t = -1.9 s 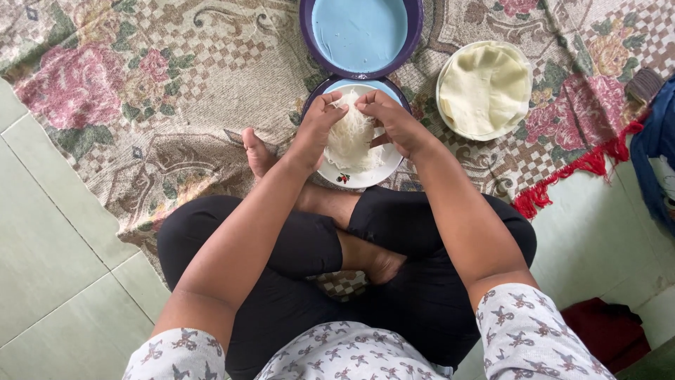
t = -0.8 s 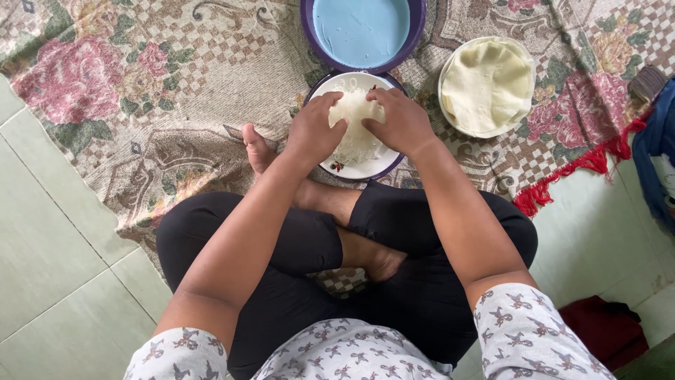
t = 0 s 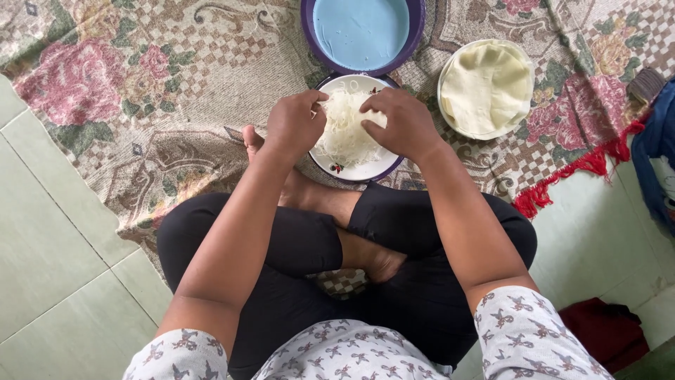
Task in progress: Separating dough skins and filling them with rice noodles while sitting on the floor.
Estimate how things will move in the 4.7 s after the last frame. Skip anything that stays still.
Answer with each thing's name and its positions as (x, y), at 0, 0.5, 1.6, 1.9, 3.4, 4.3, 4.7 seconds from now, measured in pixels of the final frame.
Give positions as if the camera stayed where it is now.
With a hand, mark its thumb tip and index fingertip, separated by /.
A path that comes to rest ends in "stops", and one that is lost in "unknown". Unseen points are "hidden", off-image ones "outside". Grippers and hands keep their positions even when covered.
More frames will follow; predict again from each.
bunch of white rice noodles: (348, 127) (350, 124) (346, 117) (346, 120) (356, 107) (363, 113) (356, 110)
left hand: (318, 112)/(325, 99) (329, 122)/(324, 115) (341, 132)/(323, 103) (350, 134)/(339, 121) (361, 125)/(343, 90) (364, 138)/(350, 101) (358, 132)/(346, 97)
right hand: (366, 124)/(364, 114) (357, 162)/(348, 153) (342, 151)/(361, 96) (343, 145)/(358, 103) (351, 127)/(356, 95) (365, 130)/(364, 99) (356, 129)/(357, 94)

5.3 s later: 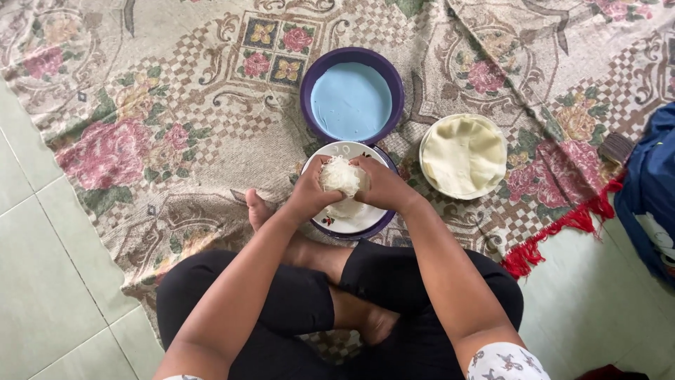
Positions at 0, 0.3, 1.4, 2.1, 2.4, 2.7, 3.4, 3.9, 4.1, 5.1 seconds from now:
left hand: (343, 195)/(335, 163) (347, 197)/(337, 161) (353, 197)/(340, 155) (359, 204)/(342, 161) (352, 203)/(340, 163) (349, 204)/(342, 165) (338, 204)/(339, 163) (343, 200)/(339, 169) (340, 198)/(337, 171) (335, 189)/(344, 176)
right hand: (354, 197)/(350, 165) (355, 200)/(352, 165) (357, 191)/(347, 169) (368, 184)/(350, 163) (357, 188)/(359, 165) (364, 186)/(356, 162) (350, 202)/(347, 160) (355, 183)/(356, 171) (355, 185)/(352, 173) (367, 188)/(351, 161)

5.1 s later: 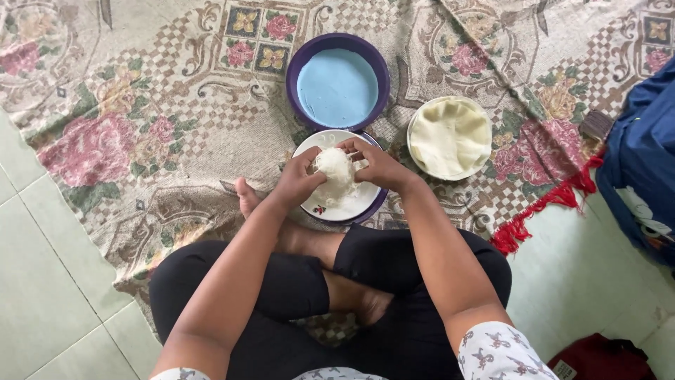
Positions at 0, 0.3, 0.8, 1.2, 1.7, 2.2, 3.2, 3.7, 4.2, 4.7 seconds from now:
bunch of white rice noodles: (334, 171) (335, 171) (337, 171) (334, 176) (329, 177) (332, 177) (323, 195) (322, 182) (329, 186) (328, 174)
left hand: (321, 179)/(329, 166) (324, 178)/(329, 162) (323, 189)/(324, 161) (323, 189)/(324, 160) (312, 188)/(312, 165) (324, 199)/(324, 185) (319, 250)/(331, 226) (320, 210)/(315, 177) (330, 209)/(323, 173) (323, 198)/(326, 180)
right hand: (353, 177)/(337, 149) (341, 196)/(325, 146) (346, 183)/(345, 155) (350, 184)/(338, 151) (349, 190)/(344, 161) (347, 186)/(342, 159) (352, 201)/(348, 172) (333, 188)/(330, 157) (342, 192)/(333, 177) (344, 169)/(341, 154)

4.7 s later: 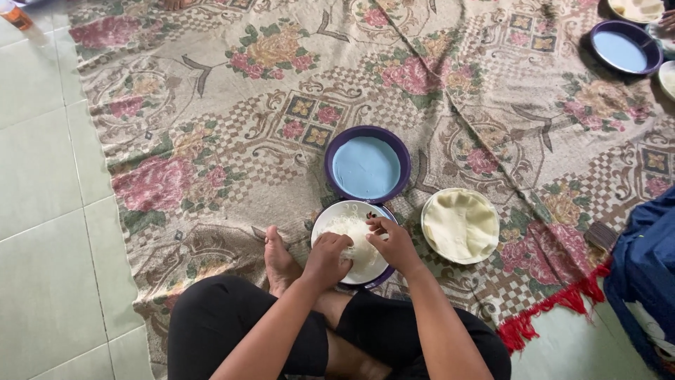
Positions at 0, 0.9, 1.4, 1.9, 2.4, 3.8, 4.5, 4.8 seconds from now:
bunch of white rice noodles: (353, 240) (359, 233) (351, 235) (349, 235) (357, 227) (354, 231) (364, 228) (366, 226)
left hand: (346, 260)/(351, 244) (356, 238)/(352, 223) (342, 241)/(341, 217) (360, 250)/(346, 218) (364, 241)/(355, 225) (348, 237)/(344, 226) (364, 228)/(360, 224) (363, 224)/(365, 214)
right hand: (368, 238)/(367, 225) (362, 253)/(358, 235) (359, 251)/(357, 222) (357, 233)/(357, 222) (364, 223)/(364, 213) (367, 237)/(375, 236) (371, 239)/(372, 233) (361, 240)/(361, 225)

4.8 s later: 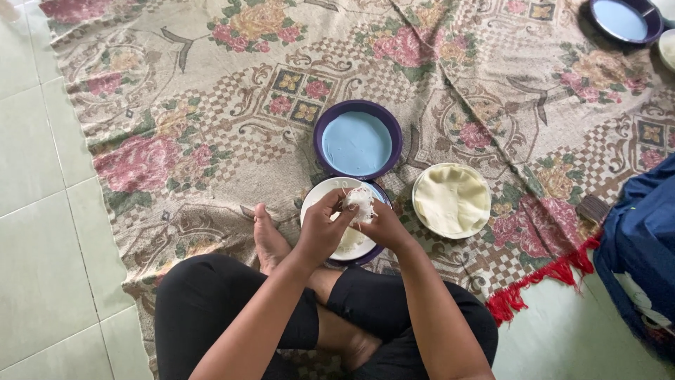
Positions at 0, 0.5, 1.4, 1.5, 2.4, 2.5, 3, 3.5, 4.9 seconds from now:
bunch of white rice noodles: (359, 208) (350, 207) (354, 215) (352, 217) (361, 211) (362, 205) (346, 215) (343, 212) (334, 220)
left hand: (354, 207)/(357, 197) (334, 212)/(336, 206) (347, 219)/(341, 213) (340, 215)/(336, 209) (362, 207)/(366, 187) (360, 204)/(362, 181) (337, 215)/(318, 199) (335, 208)/(319, 197) (305, 201)/(305, 198)
right hand: (353, 221)/(354, 205) (377, 198)/(365, 188) (369, 200)/(359, 201) (370, 204)/(364, 201) (367, 212)/(361, 204) (370, 213)/(366, 199) (353, 229)/(367, 199) (351, 204)/(359, 193) (346, 194)/(336, 177)

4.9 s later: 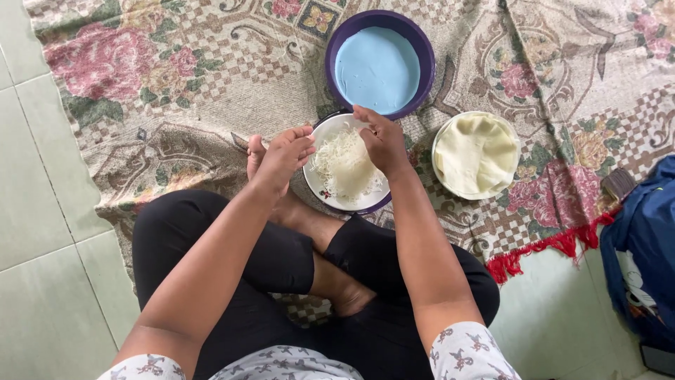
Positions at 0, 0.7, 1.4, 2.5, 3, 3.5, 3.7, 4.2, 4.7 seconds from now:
left hand: (314, 136)/(312, 129) (318, 142)/(315, 134) (351, 143)/(337, 135) (348, 133)/(345, 130) (342, 142)/(334, 126) (356, 175)/(340, 149) (353, 180)/(345, 148) (350, 176)/(340, 162) (350, 167)/(340, 144)
right hand: (363, 131)/(353, 107) (359, 138)/(348, 123) (367, 142)/(378, 136) (358, 143)/(368, 134) (353, 156)/(363, 126) (362, 162)/(358, 138) (356, 167)/(351, 146) (366, 163)/(359, 142) (364, 169)/(355, 135)

